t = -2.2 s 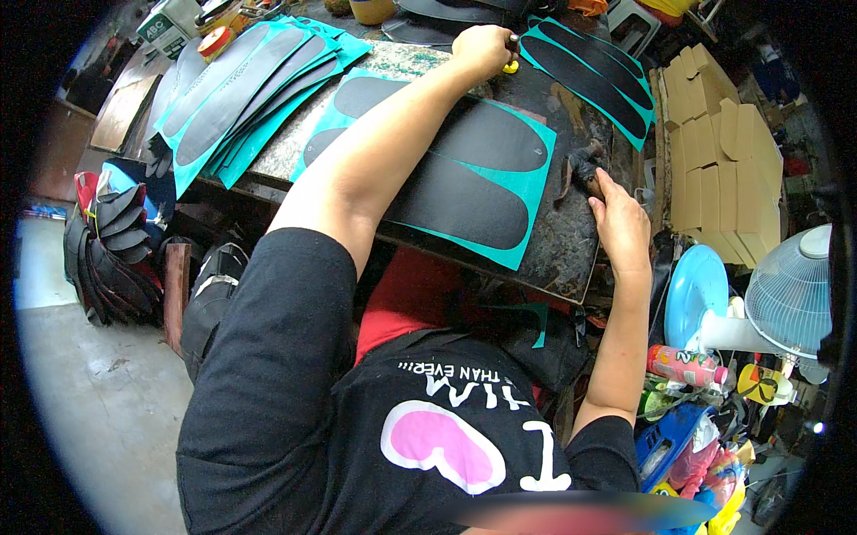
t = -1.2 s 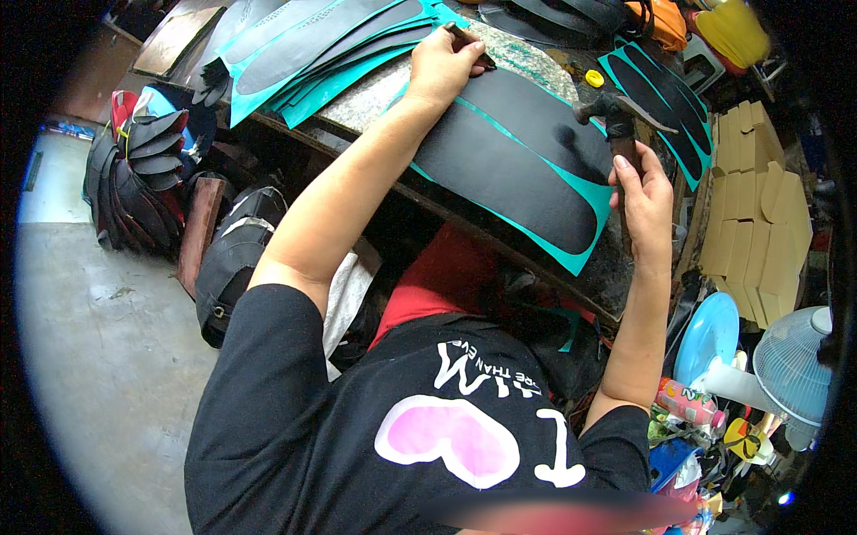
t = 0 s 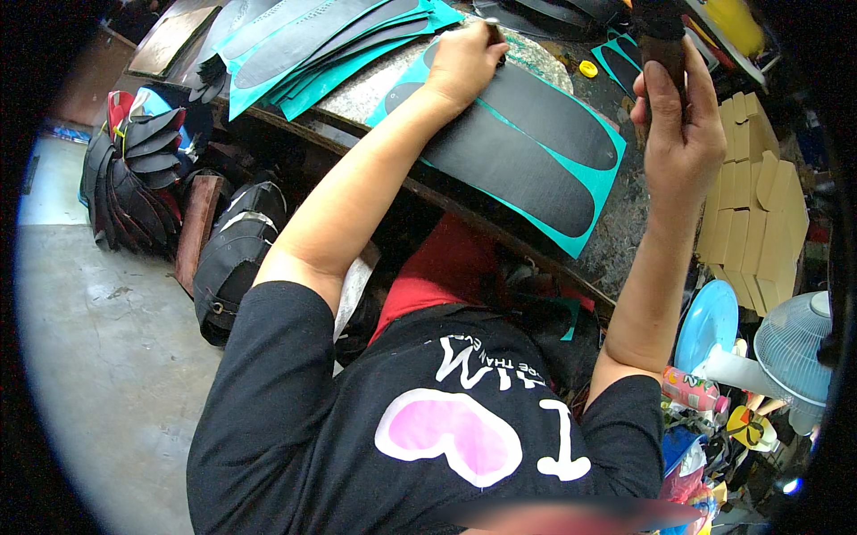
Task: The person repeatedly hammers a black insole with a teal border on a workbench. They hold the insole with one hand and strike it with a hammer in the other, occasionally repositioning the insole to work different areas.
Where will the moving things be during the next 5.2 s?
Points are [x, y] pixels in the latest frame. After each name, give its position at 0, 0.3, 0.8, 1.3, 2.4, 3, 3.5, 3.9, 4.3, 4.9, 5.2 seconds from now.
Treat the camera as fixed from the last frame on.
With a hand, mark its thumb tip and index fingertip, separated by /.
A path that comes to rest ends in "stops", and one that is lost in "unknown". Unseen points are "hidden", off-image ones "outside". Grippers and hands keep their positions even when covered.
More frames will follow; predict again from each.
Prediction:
claw hammer with wooden handle: [662, 40] [610, 72] [603, 75] [600, 78] [618, 80] [612, 119] stops
small metal punch tool: [495, 37] [477, 36] [515, 39] [539, 52] [555, 63] [481, 6] [480, 41] [518, 57] [480, 40] [471, 34] [472, 34]
left hand: [508, 45]/[495, 41] [496, 36]/[488, 37] [516, 50]/[510, 44] [534, 57]/[525, 50] [554, 71]/[548, 58] [501, 9]/[499, 9] [490, 39]/[488, 37] [521, 46]/[521, 50] [491, 36]/[488, 35] [485, 30]/[482, 29] [483, 33]/[478, 31]
right hand: [635, 73]/[652, 38] [604, 89]/[617, 70] [602, 91]/[618, 70] [603, 93]/[621, 70] [638, 106]/[652, 78] [613, 134]/[627, 121] stops

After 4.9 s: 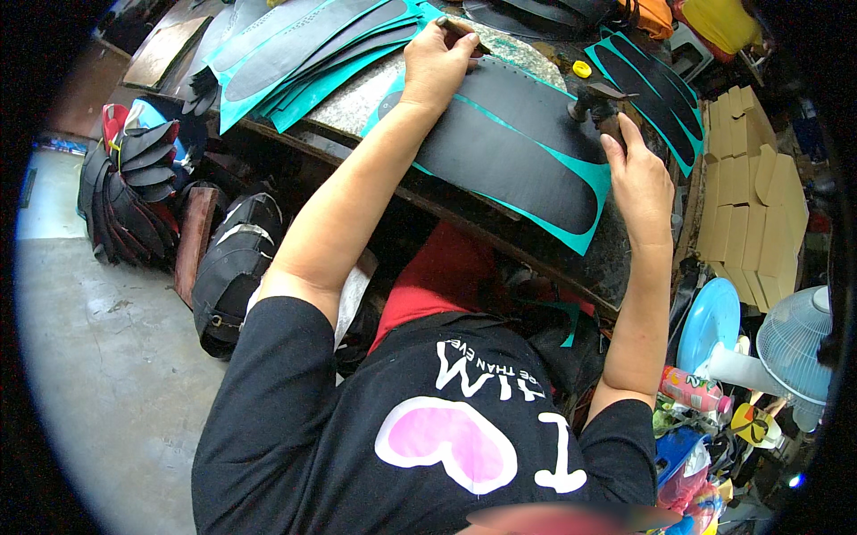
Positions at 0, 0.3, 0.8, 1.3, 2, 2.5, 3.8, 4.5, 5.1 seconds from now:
claw hammer with wooden handle: [605, 116] [606, 118] [606, 118] [606, 118] [607, 119] [608, 119] [593, 70] [613, 79] [628, 83]
small metal punch tool: [461, 37] [462, 37] [463, 37] [474, 43] [491, 46] [461, 41] [507, 39] [486, 44] [497, 44]
left hand: [475, 33]/[472, 33] [473, 36]/[468, 34] [476, 37]/[473, 34] [483, 43]/[479, 38] [501, 52]/[498, 46] [472, 37]/[468, 36] [505, 47]/[497, 41] [501, 42]/[496, 44] [514, 46]/[510, 49]

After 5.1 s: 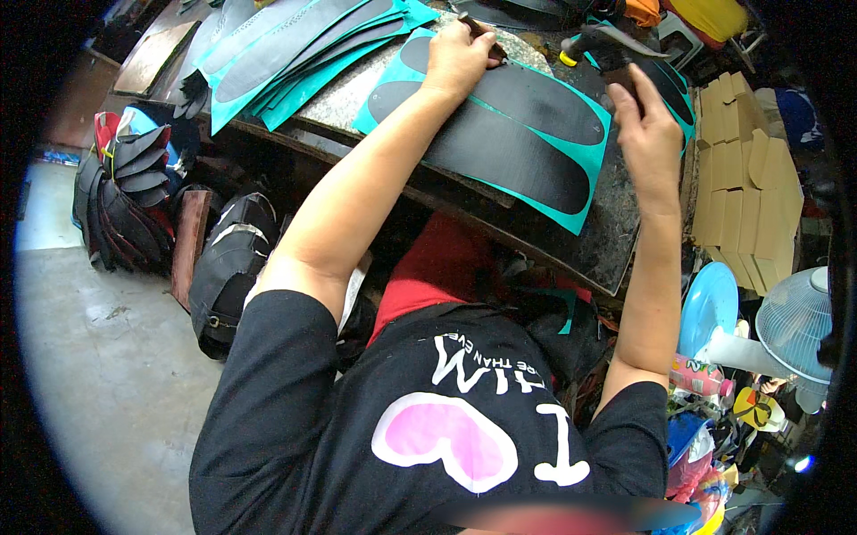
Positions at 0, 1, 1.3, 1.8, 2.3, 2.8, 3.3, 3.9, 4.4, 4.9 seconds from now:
claw hammer with wooden handle: [615, 68] [604, 75] [610, 40] [661, 19] [666, 32] [624, 43] [607, 61] [605, 80] [606, 69] [569, 60]
small metal punch tool: [483, 36] [444, 32] [451, 32] [467, 32] [464, 35] [468, 36] [474, 35] [467, 19] [453, 33] [488, 35]
left hand: [500, 37]/[496, 40] [454, 26]/[451, 27] [461, 32]/[451, 30] [477, 38]/[468, 32] [474, 36]/[465, 36] [478, 35]/[475, 37] [489, 34]/[487, 40] [477, 19]/[474, 20] [465, 32]/[460, 33] [487, 39]/[480, 34]
right hand: [613, 85]/[624, 70] [604, 93]/[618, 74] [610, 59]/[621, 27] [641, 41]/[647, 7] [657, 64]/[665, 34] [623, 67]/[635, 46] [605, 80]/[617, 57] [605, 100]/[619, 81] [608, 87]/[620, 66] [567, 74]/[584, 55]

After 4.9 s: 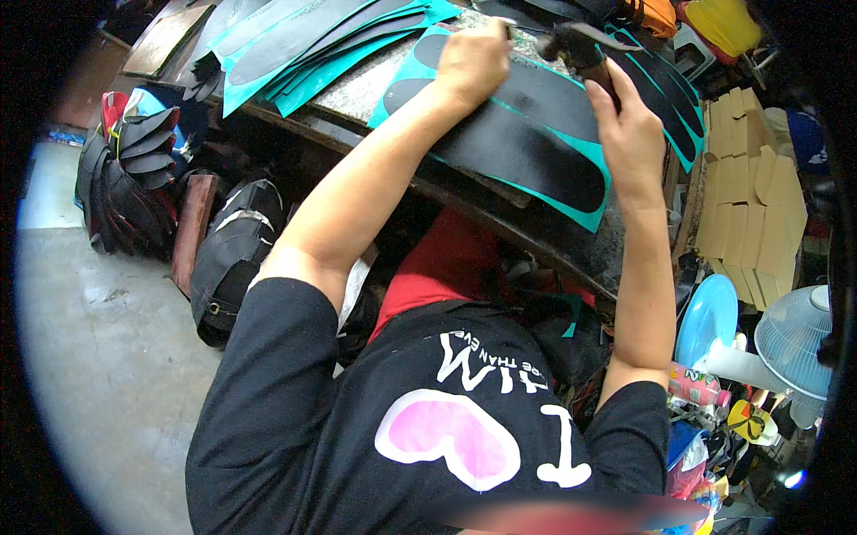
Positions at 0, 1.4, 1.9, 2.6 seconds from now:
claw hammer with wooden handle: [591, 66] [631, 90] [701, 54] [656, 50]
small metal punch tool: [509, 35] [478, 11] [489, 30] [517, 39]
left hand: [508, 39]/[501, 34] [483, 13]/[484, 13] [502, 36]/[491, 32] [522, 47]/[513, 37]
right hand: [588, 80]/[604, 62] [631, 108]/[643, 93] [681, 78]/[695, 46] [631, 73]/[647, 43]

